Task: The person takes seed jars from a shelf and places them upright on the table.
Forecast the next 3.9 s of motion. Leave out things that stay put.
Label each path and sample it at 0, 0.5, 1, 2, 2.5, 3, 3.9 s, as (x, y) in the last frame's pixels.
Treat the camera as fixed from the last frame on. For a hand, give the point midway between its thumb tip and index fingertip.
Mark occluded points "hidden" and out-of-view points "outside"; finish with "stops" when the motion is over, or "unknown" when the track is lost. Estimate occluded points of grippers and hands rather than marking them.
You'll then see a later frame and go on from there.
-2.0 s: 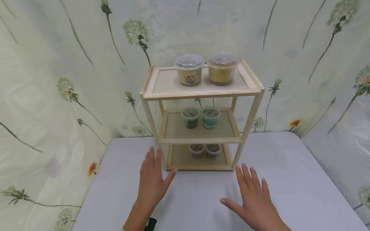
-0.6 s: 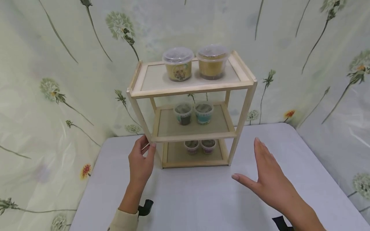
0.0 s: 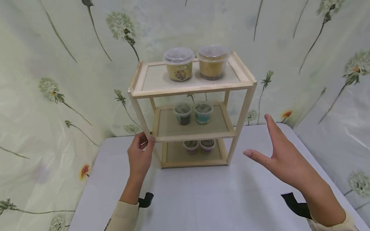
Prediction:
left hand: (160, 134) (161, 128) (165, 127) stops
right hand: (261, 132) (266, 107) (259, 81) (235, 59) (228, 58) (219, 60) (217, 59)

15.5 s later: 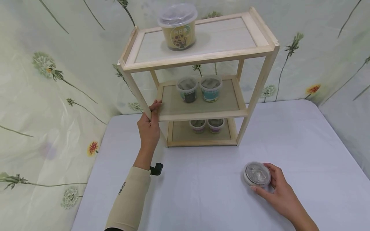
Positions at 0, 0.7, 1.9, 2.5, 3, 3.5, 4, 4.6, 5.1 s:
right hand: (262, 172) (266, 168) (265, 157) (264, 154) (263, 153) (266, 150) (263, 148) (261, 145) (261, 139)

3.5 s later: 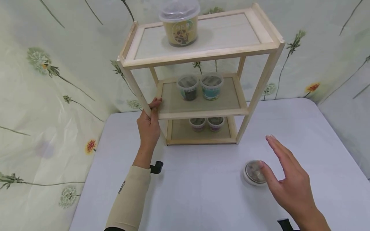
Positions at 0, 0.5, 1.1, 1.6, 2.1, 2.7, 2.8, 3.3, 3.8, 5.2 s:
right hand: (268, 149) (265, 147) (263, 144) (263, 138) (263, 137) (262, 138) (260, 138) (264, 135) (262, 129) (265, 121)

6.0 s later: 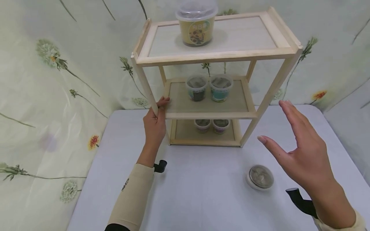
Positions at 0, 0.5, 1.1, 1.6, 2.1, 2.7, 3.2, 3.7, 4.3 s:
right hand: (276, 121) (272, 104) (265, 99) (264, 90) (259, 77) (249, 70) (228, 52) (214, 41) unknown

